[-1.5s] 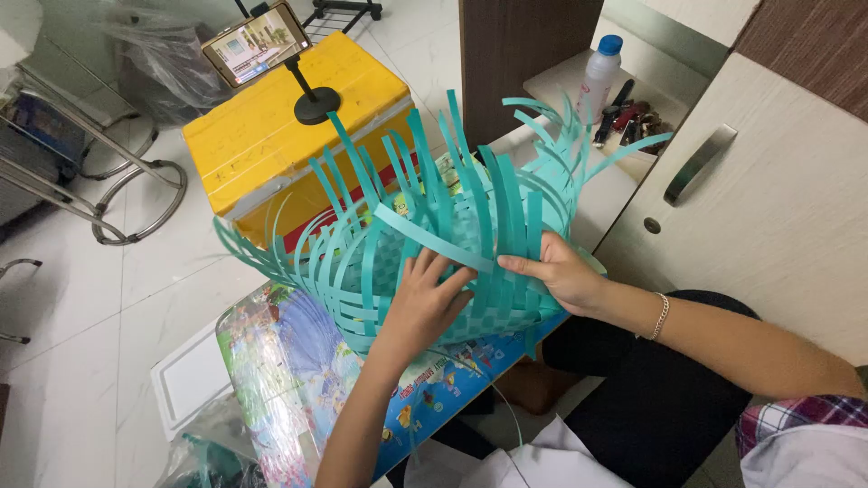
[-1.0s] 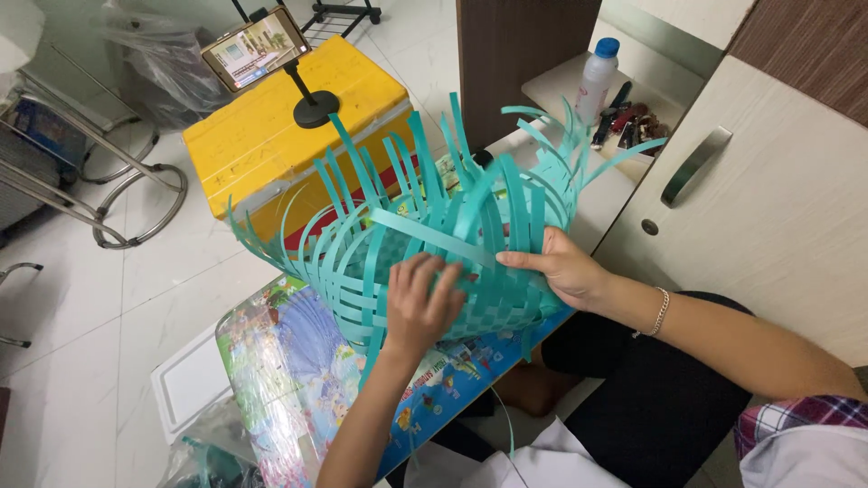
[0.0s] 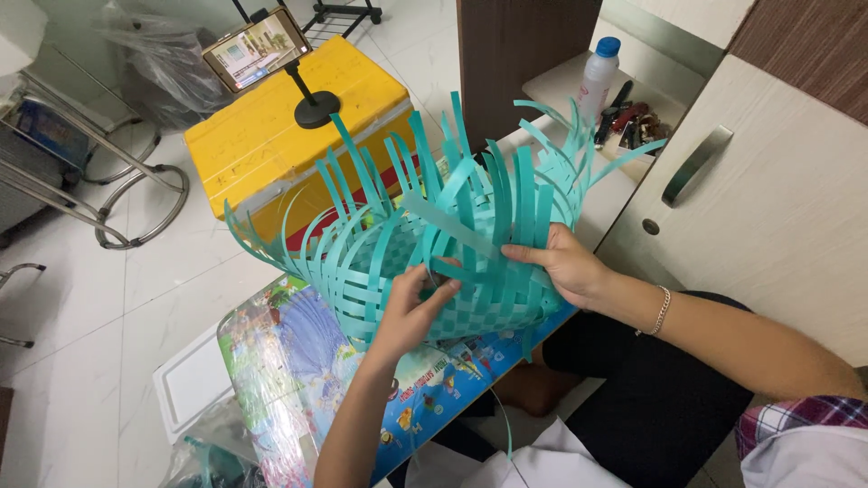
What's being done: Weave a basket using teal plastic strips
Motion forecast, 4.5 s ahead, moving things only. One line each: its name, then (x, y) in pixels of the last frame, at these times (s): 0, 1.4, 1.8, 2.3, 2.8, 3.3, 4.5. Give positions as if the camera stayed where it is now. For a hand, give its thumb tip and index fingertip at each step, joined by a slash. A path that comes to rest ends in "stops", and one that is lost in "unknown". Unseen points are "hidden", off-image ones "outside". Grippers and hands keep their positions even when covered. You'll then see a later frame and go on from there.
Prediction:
light teal plastic strip: (448, 224) (451, 217) (457, 201) (431, 211) (449, 195) (439, 219) (425, 230)
left hand: (461, 284)/(462, 282) (467, 275)/(459, 272) (468, 285)/(471, 278) (454, 266)/(453, 262) (453, 298)/(440, 303) (455, 267)/(450, 257) (440, 267)/(420, 221)
right hand: (503, 247)/(494, 227) (505, 241)/(495, 225) (512, 227)/(502, 214) (505, 240)/(495, 224) (528, 230)/(522, 220) (524, 257)/(517, 233) (506, 276)/(497, 246)

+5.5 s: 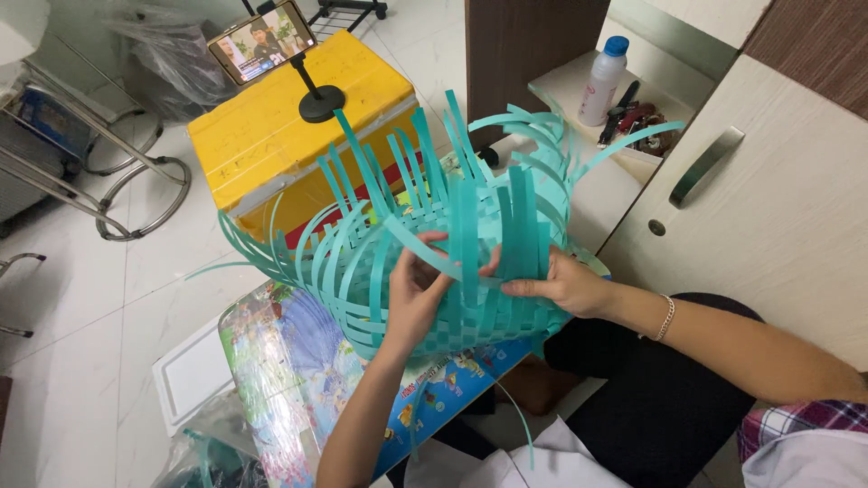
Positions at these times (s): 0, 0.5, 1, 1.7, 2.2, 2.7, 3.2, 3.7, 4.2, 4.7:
light teal plastic strip: (431, 255) (432, 269) (436, 275) (427, 247) (435, 261) (435, 269) (435, 277) (435, 285) (422, 285) (417, 298)
left hand: (461, 264)/(448, 239) (442, 267)/(437, 266) (434, 272)/(429, 269) (393, 249)/(384, 223) (493, 308)/(480, 251) (493, 311)/(493, 271) (481, 308)/(484, 280) (434, 287)/(439, 277) (398, 276)/(404, 270) (369, 249)/(390, 244)
right hand: (500, 292)/(489, 267) (503, 274)/(493, 241) (506, 243)/(498, 219) (507, 243)/(499, 219) (506, 242)/(497, 217) (524, 232)/(514, 225) (527, 220)/(519, 210) (483, 275)/(462, 273) (452, 288)/(452, 275) (452, 299)/(455, 295)

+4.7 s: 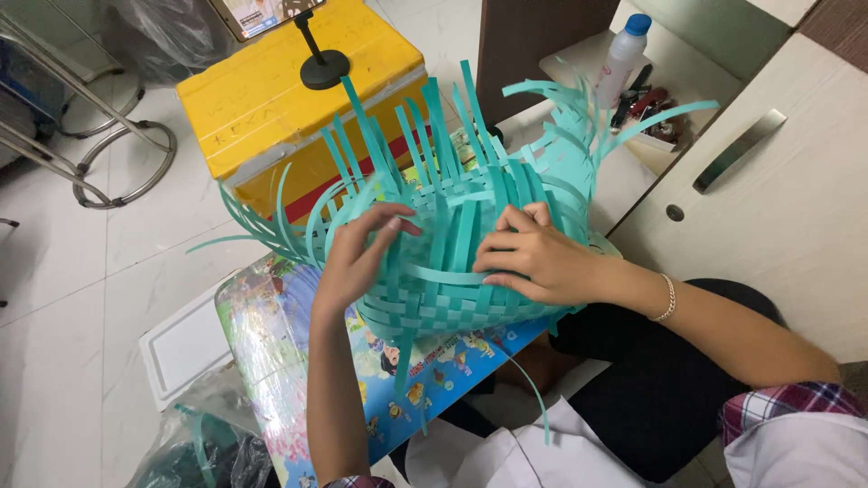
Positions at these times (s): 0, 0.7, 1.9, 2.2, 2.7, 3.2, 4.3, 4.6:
light teal plastic strip: (443, 275) (450, 258) (479, 253) (477, 256) (477, 253) (464, 242) (473, 230) (461, 238)
left hand: (396, 222)/(417, 217) (455, 290)/(457, 285) (474, 276)/(457, 257) (477, 279)/(449, 260) (473, 279)/(457, 265) (468, 255)/(455, 204) (476, 271)/(476, 244) (477, 260)/(474, 243)
right hand: (481, 278)/(482, 274) (489, 260)/(497, 267) (487, 265)/(511, 259) (492, 274)/(509, 262) (492, 265)/(508, 253) (498, 248)/(491, 248) (504, 228)/(501, 222) (499, 241)/(498, 233)

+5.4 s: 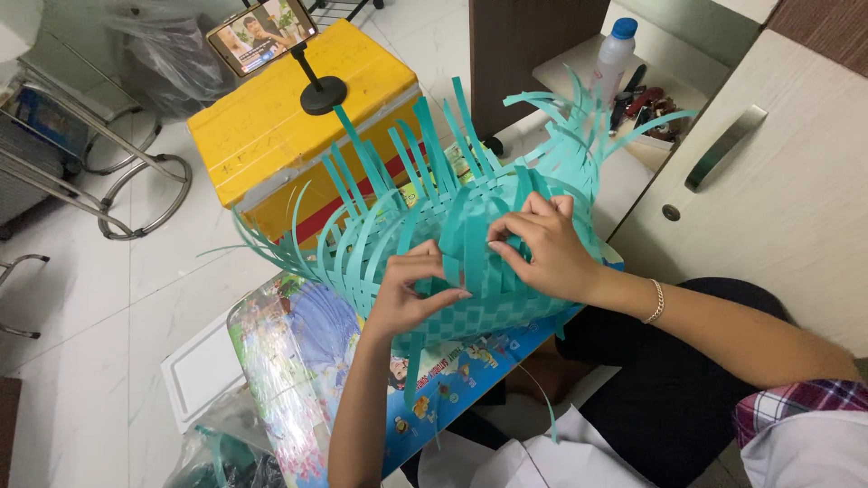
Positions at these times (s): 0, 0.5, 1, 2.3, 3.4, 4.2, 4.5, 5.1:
light teal plastic strip: (461, 253) (456, 258) (452, 274) (435, 292) (430, 293) (439, 291) (444, 287) (449, 290)
left hand: (466, 289)/(464, 286) (469, 260)/(446, 216) (446, 280)/(453, 247) (435, 305)/(447, 246) (426, 298)/(436, 248) (440, 298)/(449, 273) (442, 282)/(452, 228) (466, 278)/(439, 215)
right hand: (491, 245)/(495, 243) (488, 250)/(494, 253) (482, 294)/(473, 263) (465, 308)/(477, 273) (460, 312)/(480, 286) (466, 291)/(490, 289) (471, 285)/(490, 286) (473, 287)/(494, 286)

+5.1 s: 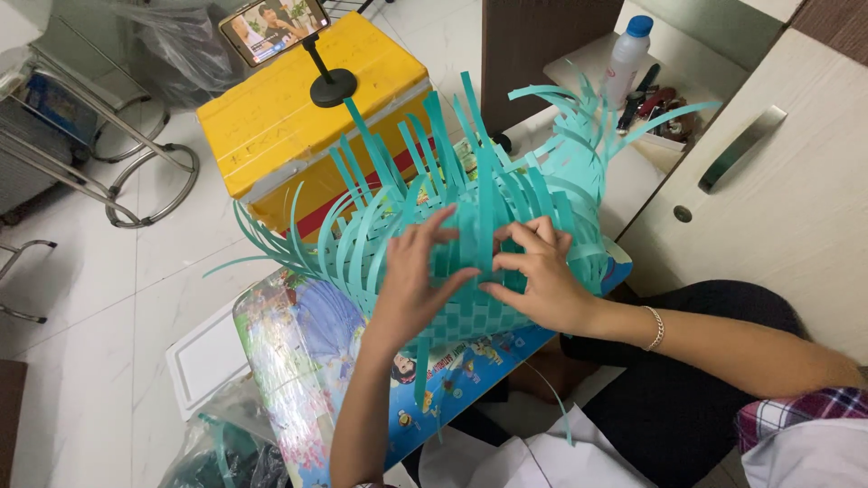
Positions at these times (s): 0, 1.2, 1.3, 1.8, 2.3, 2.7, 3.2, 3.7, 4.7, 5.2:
light teal plastic strip: (458, 285) (447, 294) (448, 289) (455, 289) (452, 292) (455, 280) (443, 290) (437, 282) hidden hidden
left hand: (476, 274)/(452, 209) (446, 256)/(445, 252) (438, 256)/(447, 257) (465, 287)/(445, 251) (448, 260)/(449, 266) (448, 272)/(442, 266) (437, 281)/(433, 273) (421, 308)/(415, 311) (436, 288)/(434, 263) (434, 293)/(437, 270)
right hand: (482, 283)/(503, 282) (483, 287)/(502, 289) (483, 284)/(503, 287) (481, 284)/(500, 286) (483, 283)/(503, 288) (478, 267)/(497, 222) (455, 283)/(459, 279) (465, 268)/(468, 273) (546, 228)/(551, 198) (524, 216)/(512, 199)

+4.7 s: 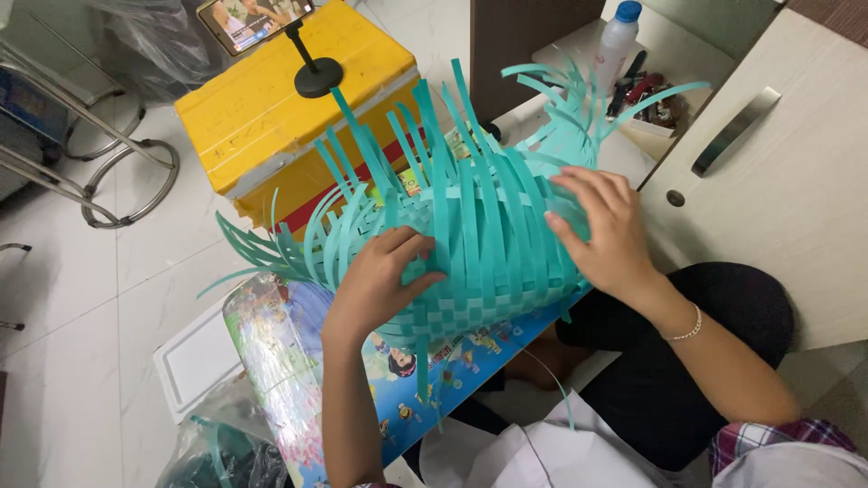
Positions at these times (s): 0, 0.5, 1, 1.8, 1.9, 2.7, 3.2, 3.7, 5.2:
light teal plastic strip: (468, 192) (468, 192) (454, 185) (456, 190) (454, 190) (457, 208) (454, 228) (475, 243) (468, 258)
left hand: (437, 276)/(434, 251) (435, 282)/(438, 258) (446, 273)/(437, 263) (453, 245)/(448, 234) (445, 242)/(438, 235) (456, 244)/(441, 236) (419, 217)/(396, 197) (415, 261)/(423, 250) (420, 283)/(421, 280)
right hand: (547, 212)/(551, 181) (526, 200)/(513, 183) (481, 176)/(475, 152) (474, 200)/(486, 195) (476, 197)/(487, 195) (476, 207)/(489, 204) (474, 219)/(485, 222) (583, 209)/(584, 183) (544, 275)/(563, 252)

